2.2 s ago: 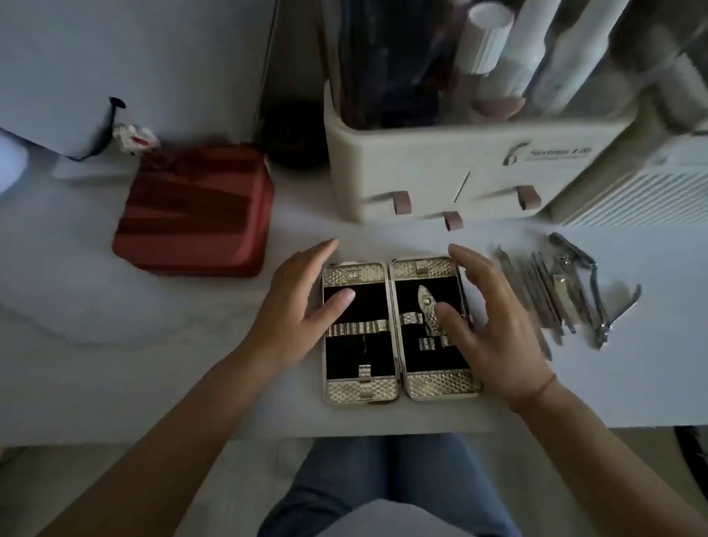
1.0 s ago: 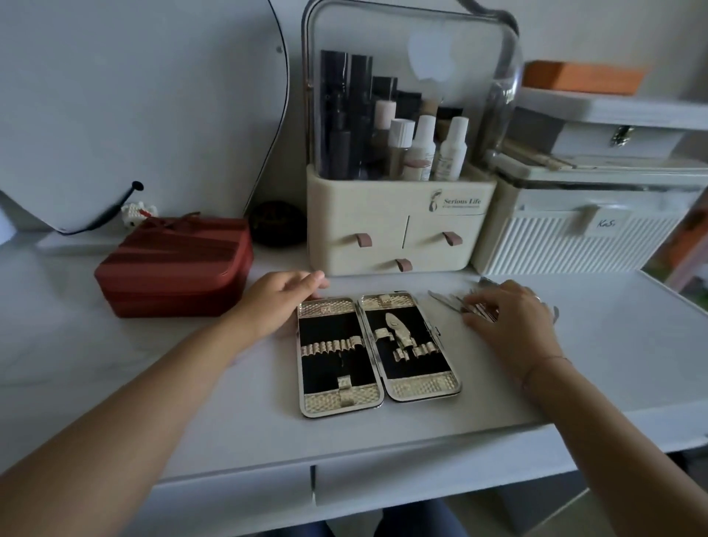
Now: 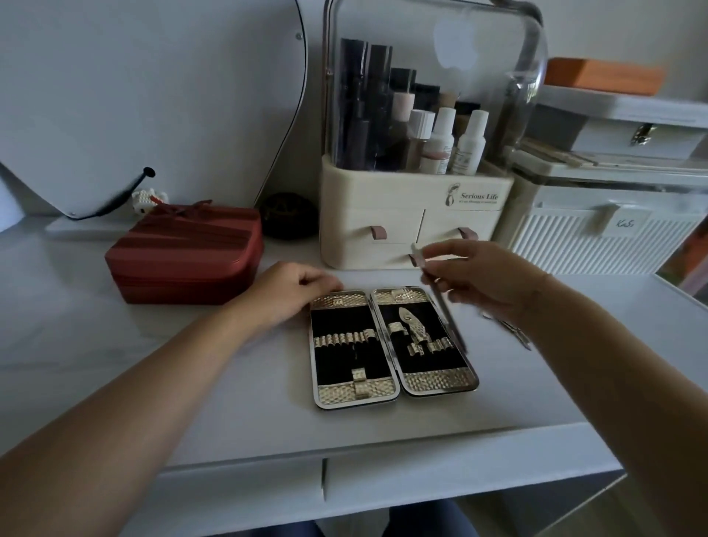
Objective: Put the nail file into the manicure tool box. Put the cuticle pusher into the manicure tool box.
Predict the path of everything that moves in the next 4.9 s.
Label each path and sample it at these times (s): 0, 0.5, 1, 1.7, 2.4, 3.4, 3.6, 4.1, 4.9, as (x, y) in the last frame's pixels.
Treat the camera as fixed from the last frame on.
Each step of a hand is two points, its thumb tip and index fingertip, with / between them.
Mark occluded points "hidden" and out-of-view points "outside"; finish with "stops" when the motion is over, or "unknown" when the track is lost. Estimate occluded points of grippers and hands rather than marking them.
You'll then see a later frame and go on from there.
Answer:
long flat metal nail file: (439, 298) (375, 304) (367, 304) (368, 342) (370, 347) (372, 361) stops
left hand: (340, 280)/(346, 289) (334, 303)/(346, 294) stops
right hand: (426, 269)/(418, 259) (374, 274)/(373, 258) (370, 269)/(368, 255) (363, 290)/(360, 288) (359, 294)/(369, 300) (364, 301)/(355, 301) (369, 307)/(358, 305) (496, 313)/(485, 301) (486, 313)/(480, 312)

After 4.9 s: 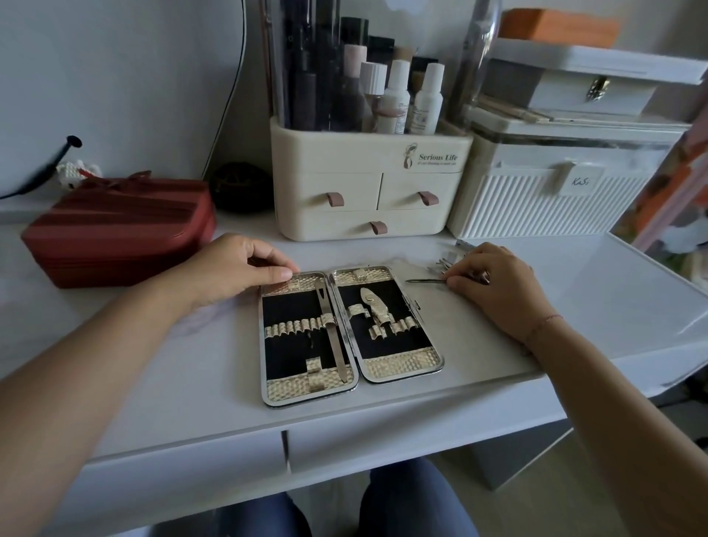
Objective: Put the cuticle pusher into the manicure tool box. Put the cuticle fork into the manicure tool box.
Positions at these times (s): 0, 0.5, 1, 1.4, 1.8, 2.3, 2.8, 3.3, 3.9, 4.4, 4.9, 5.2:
slim metal cuticle pusher: hidden hidden (453, 263) (409, 203) (275, 271) (269, 293) (269, 303) (270, 313) (270, 325) stops
left hand: (293, 278)/(298, 273) (293, 276)/(299, 270) (292, 277)/(298, 271) (294, 277)/(300, 271) (280, 277)/(283, 274) (273, 276)/(275, 272) (275, 276)/(270, 277) (264, 277)/(268, 276) (265, 278)/(271, 278) (274, 279)/(273, 278) stops
right hand: (447, 277)/(442, 277) (456, 278)/(453, 274) (468, 265)/(459, 264) (411, 215)/(402, 216) (277, 279)/(269, 233) (270, 285)/(269, 261) (280, 276)/(268, 271) (288, 279)/(269, 280) (285, 281)/(261, 289) (394, 236)/(388, 229) (454, 273)/(465, 282) (463, 271)/(470, 276)

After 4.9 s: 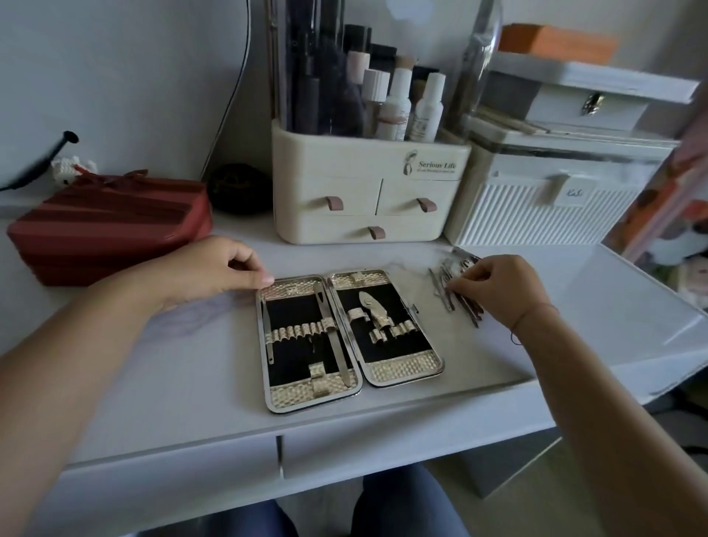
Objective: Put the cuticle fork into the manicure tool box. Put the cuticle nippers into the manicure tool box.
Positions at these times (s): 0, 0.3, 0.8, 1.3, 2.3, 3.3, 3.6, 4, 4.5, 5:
flat tapered metal cuticle tool: hidden hidden hidden (467, 291) (313, 283) (308, 323) stops
thin metal rod pick: (468, 307) (468, 307) (468, 307) (468, 307) (468, 307) (468, 307) (468, 307) (468, 307) (456, 303) (450, 304)
right hand: (451, 280)/(462, 289) (460, 278)/(466, 283) (456, 283)/(466, 289) (457, 274)/(470, 280) (310, 251)/(302, 245) (293, 276)/(286, 283) (308, 269)/(293, 271) (451, 284)/(463, 289) (459, 291)/(470, 309) (458, 290)/(459, 313)

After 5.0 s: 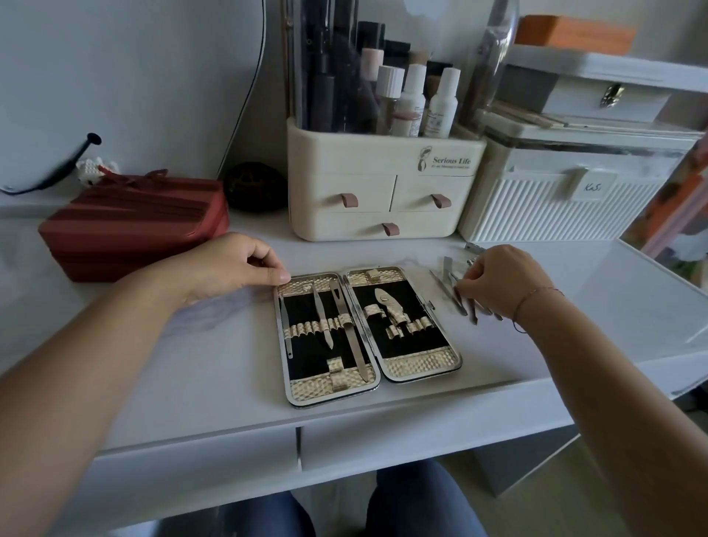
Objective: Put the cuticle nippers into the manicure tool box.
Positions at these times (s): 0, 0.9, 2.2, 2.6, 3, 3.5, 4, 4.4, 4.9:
thin metal rod pick: (469, 298) (333, 285) (336, 306) (335, 308) stops
right hand: (473, 285)/(474, 309) (325, 267)/(318, 249) (334, 266)/(319, 268) (344, 276)/(322, 270) (343, 278)/(325, 275) (338, 281)/(317, 282) (342, 278)/(320, 279) (339, 271)/(317, 278) (339, 278)/(315, 280)

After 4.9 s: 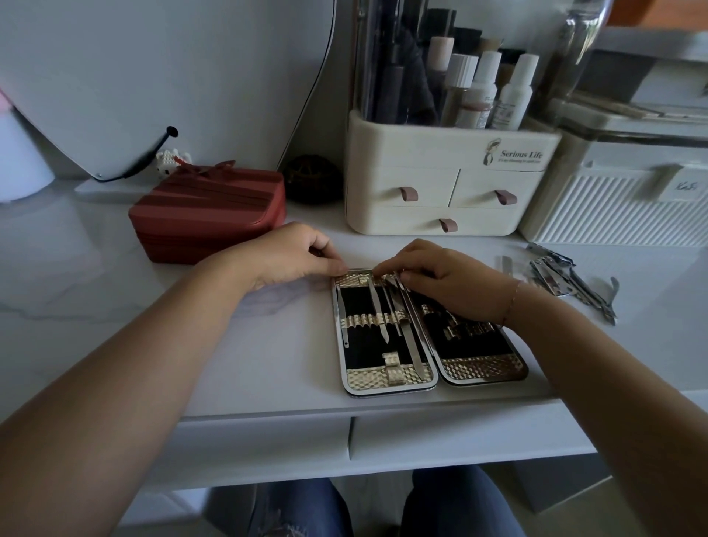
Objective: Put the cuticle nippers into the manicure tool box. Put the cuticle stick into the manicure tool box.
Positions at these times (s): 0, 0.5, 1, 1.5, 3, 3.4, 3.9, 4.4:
thin metal rod pick: (392, 307) (392, 308) (392, 308) (393, 313) (397, 327) stops
short slim metal cuticle stick: hidden hidden hidden hidden (508, 289) (483, 265) (353, 277) (348, 292)
right hand: (396, 273)/(371, 273) (402, 267)/(376, 273) (406, 266)/(381, 266) (400, 266)/(378, 276) (511, 280)/(527, 300) (476, 252)/(473, 242) (353, 256)/(346, 241) (345, 270)/(338, 261)

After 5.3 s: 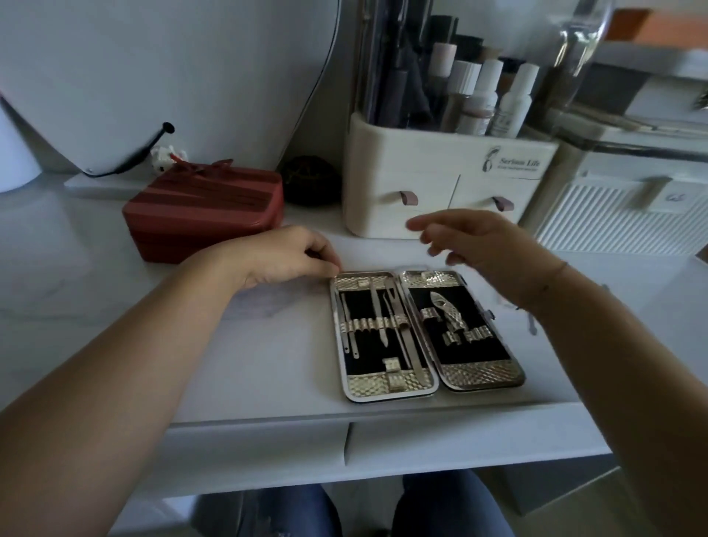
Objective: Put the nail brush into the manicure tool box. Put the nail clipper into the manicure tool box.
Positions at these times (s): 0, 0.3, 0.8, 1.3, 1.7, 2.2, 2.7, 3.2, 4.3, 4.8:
spoon-tipped metal manicure tool: hidden hidden (526, 287) (524, 282) (515, 249) (371, 289) (358, 296) (358, 316) (355, 326) (355, 326)
right hand: (426, 232)/(406, 227) (517, 275)/(526, 285) (502, 279)/(528, 294) (499, 277)/(510, 279) (492, 229)/(503, 239) (367, 257)/(368, 256) (351, 265)/(350, 263) (348, 252)/(341, 278) (515, 276)/(527, 284) (503, 282)/(526, 286)

